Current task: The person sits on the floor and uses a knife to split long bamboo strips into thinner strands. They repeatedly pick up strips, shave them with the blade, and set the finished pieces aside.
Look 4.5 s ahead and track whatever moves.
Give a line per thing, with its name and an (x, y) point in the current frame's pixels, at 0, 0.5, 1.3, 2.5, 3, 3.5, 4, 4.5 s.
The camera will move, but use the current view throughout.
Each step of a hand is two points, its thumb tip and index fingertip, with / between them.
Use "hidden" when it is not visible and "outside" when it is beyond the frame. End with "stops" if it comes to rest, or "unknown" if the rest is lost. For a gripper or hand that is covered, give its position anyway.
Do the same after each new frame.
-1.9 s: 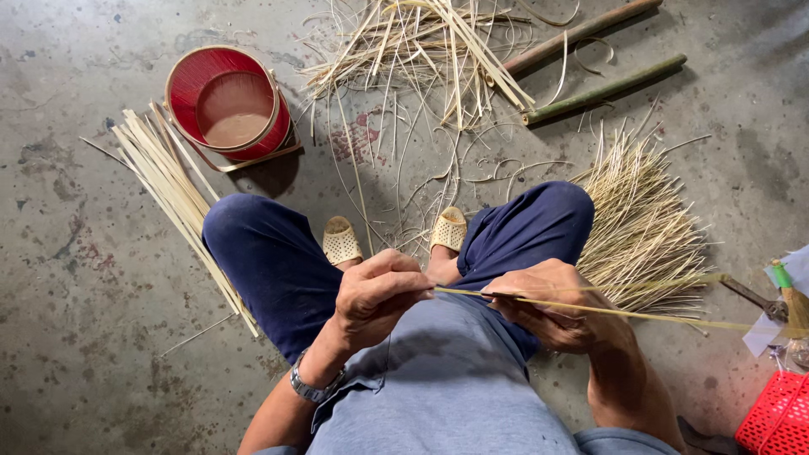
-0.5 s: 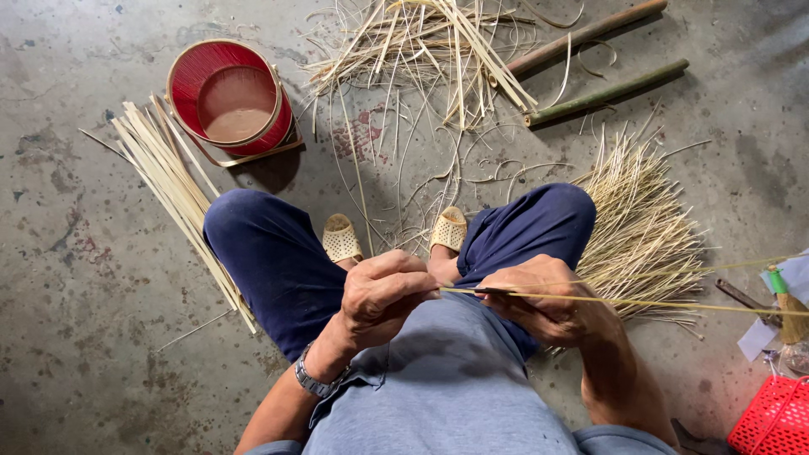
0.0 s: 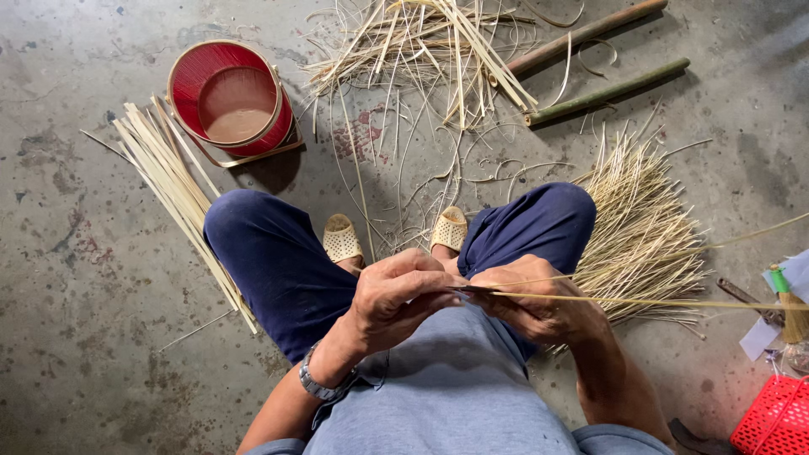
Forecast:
knife with dark blade and wooden handle: (483, 292) (487, 295) (492, 291) (476, 281) (472, 284) (471, 283) (477, 277) (464, 277)
thin split bamboo strip: (582, 298) (581, 295) (596, 293) (566, 292) (586, 290) (575, 300) (563, 284) (570, 296)
left hand: (456, 301)/(452, 279) (437, 302)/(432, 289) (432, 300)/(427, 280) (435, 288)/(435, 272) (444, 293)/(435, 279) (439, 290)/(433, 285) (429, 292)/(424, 273) (433, 282)/(429, 276)
right hand: (484, 309)/(472, 291) (484, 309)/(477, 294) (486, 309)/(481, 291) (472, 300)/(466, 286) (465, 304)/(460, 290) (466, 301)/(459, 286) (470, 295)/(461, 283) (456, 291)/(451, 282)

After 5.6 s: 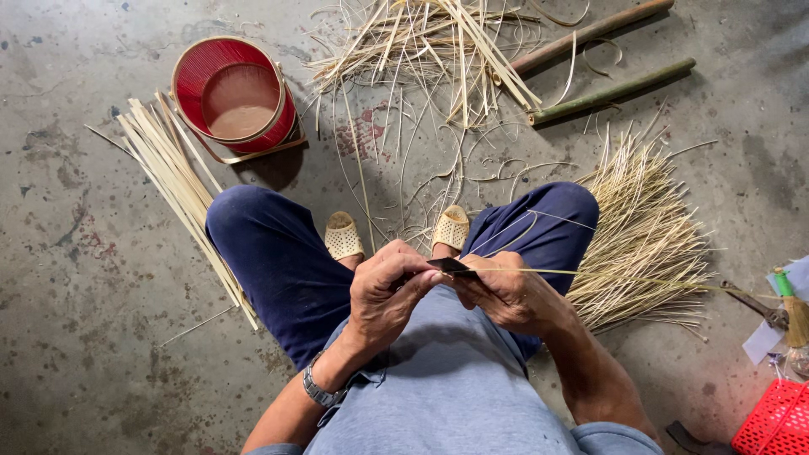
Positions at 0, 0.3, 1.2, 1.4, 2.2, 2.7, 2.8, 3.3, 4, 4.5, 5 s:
knife with dark blade and wooden handle: (460, 270) (458, 264) (451, 254) (455, 262) (427, 277) (512, 247) (512, 232) (483, 203) (575, 191) (593, 221) (522, 192)
thin split bamboo strip: (575, 273) (571, 275) (552, 228) (549, 216) (512, 194) (450, 190) (456, 180) (461, 181) (461, 173) (471, 199) (505, 188)
left hand: (440, 276)/(436, 268) (438, 267)/(434, 260) (471, 256)/(472, 237) (475, 244)/(476, 235) (472, 186)/(471, 182) (428, 169)/(433, 169) (430, 174)/(434, 176) (448, 202)/(452, 204) (330, 196)/(338, 196) (376, 209)/(380, 205) (439, 267)/(435, 257)
right hand: (454, 285)/(442, 274) (452, 279)/(437, 261) (449, 278)/(444, 274) (459, 273)/(451, 272) (428, 285)/(440, 292) (491, 220)/(475, 219) (502, 201)/(481, 189) (484, 152)/(461, 128) (575, 148)/(572, 155) (591, 173)/(586, 170) (520, 145)/(501, 138)

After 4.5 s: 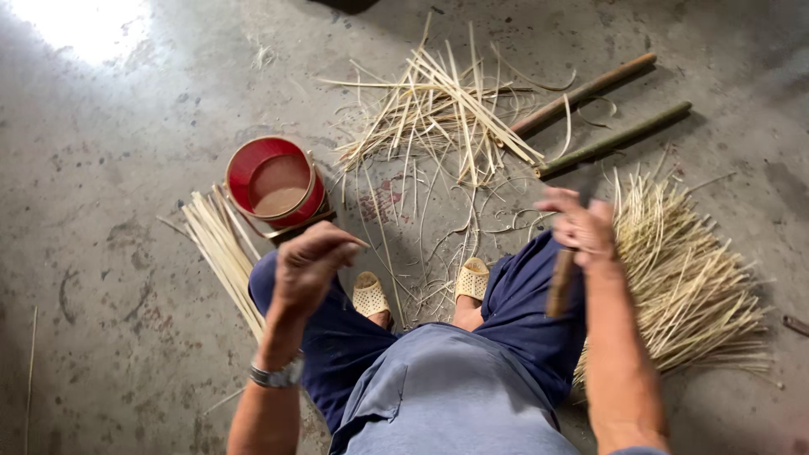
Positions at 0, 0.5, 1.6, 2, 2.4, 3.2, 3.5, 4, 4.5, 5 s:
knife with dark blade and wooden handle: (569, 240) (483, 220) (735, 194) (684, 261) (610, 271) (450, 324) (447, 316) (445, 316) (452, 319) (459, 318)
thin split bamboo strip: (442, 234) (466, 219) (765, 127) hidden hidden hidden hidden hidden hidden hidden
left hand: (353, 250)/(356, 247) (419, 297)/(416, 289) (405, 271)/(403, 247) (378, 286)/(378, 273) (382, 270)/(377, 261) (372, 290)/(365, 293) (371, 297)/(366, 297) (372, 284)/(368, 291) (375, 282)/(373, 289) (387, 258)/(388, 256)
right hand: (554, 196)/(553, 195) (471, 181)/(456, 178) (715, 154)/(710, 161) (677, 219)/(683, 223) (625, 230)/(599, 229) (428, 308)/(422, 312) (426, 306)/(421, 310) (426, 304)/(422, 309) (431, 309)/(429, 315) (434, 299)/(431, 300)

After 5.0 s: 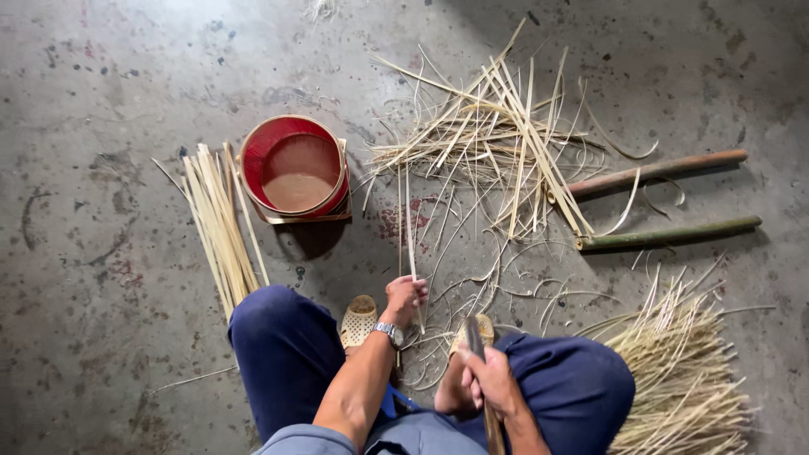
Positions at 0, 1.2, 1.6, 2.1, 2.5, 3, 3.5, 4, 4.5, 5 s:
knife with dark blade and wooden handle: (485, 382) outside outside outside outside outside outside outside outside outside
long thin bamboo strip: (411, 246) (411, 312) (494, 369) outside outside outside outside outside outside outside
left hand: (421, 273)/(423, 269) (261, 96)/(298, 105) (481, 379)/(516, 387) outside outside outside outside outside outside outside
right hand: (466, 353)/(459, 346) outside/(515, 444) (606, 439)/(576, 413) outside outside outside outside outside outside outside

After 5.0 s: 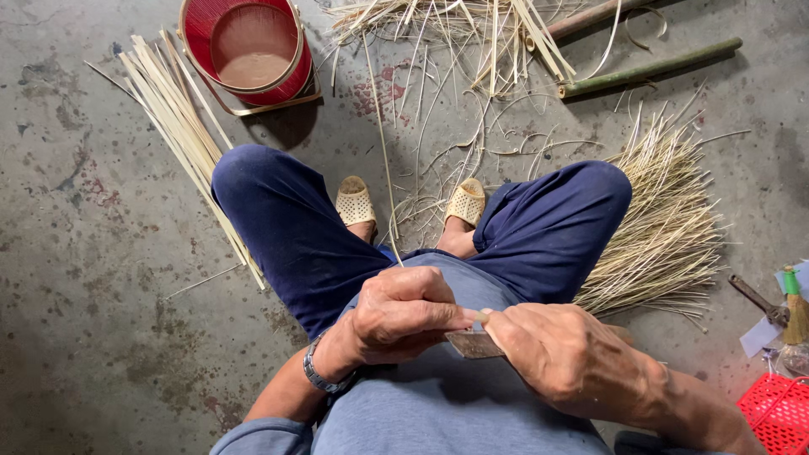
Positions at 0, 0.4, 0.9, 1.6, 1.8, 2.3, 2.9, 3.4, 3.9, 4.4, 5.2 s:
knife with dark blade and wooden handle: (488, 344) (485, 329) (482, 331) (486, 330) (480, 327) (475, 316) (491, 302) (498, 308) (544, 318) (513, 314) (543, 307)
long thin bamboo strip: (470, 315) (469, 305) (466, 308) (469, 309) (467, 303) (464, 296) (450, 289) (479, 298) (481, 299) (494, 306) (498, 297)
left hand: (468, 331)/(470, 318) (463, 327)/(465, 308) (452, 320)/(463, 308) (455, 323)/(467, 310) (452, 313)/(465, 304) (460, 312)/(465, 298) (460, 308)/(457, 268) (474, 308)/(476, 283) (460, 301)/(465, 283) (473, 309)/(481, 295) (465, 299)/(468, 284)
right hand: (503, 345)/(490, 315) (502, 341)/(491, 321) (494, 340)/(482, 311) (500, 344)/(485, 316) (501, 334)/(489, 308) (490, 327)/(485, 309) (484, 323)/(492, 304) (494, 316)/(489, 299) (539, 313)/(527, 301) (517, 314)/(506, 297) (527, 314)/(521, 292)

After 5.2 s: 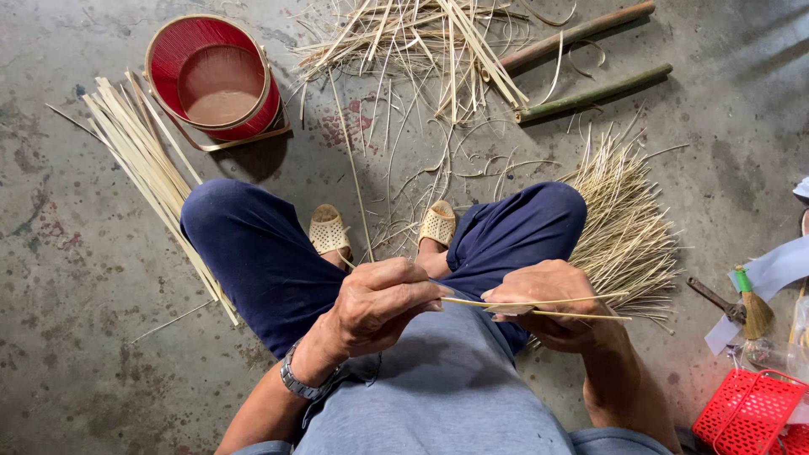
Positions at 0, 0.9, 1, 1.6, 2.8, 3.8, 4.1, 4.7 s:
knife with dark blade and wooden handle: (513, 308) (510, 283) (510, 284) (507, 279) (509, 275) (481, 269) (482, 273) (472, 269)
long thin bamboo strip: (470, 302) (466, 281) (466, 282) (491, 279) (554, 278) (565, 270) (570, 272) (590, 251)
left hand: (439, 306)/(440, 291) (430, 285)/(429, 270) (431, 287)/(432, 274) (431, 298)/(425, 252) (429, 283)/(426, 270) (438, 291)/(437, 261) (430, 289)/(426, 275) (438, 286)/(434, 276)
right hand: (499, 317)/(491, 296) (498, 292)/(486, 275) (498, 291)/(488, 279) (498, 286)/(490, 279) (501, 283)/(494, 278) (476, 283)/(471, 274) (478, 283)/(476, 278) (465, 287)/(462, 282)

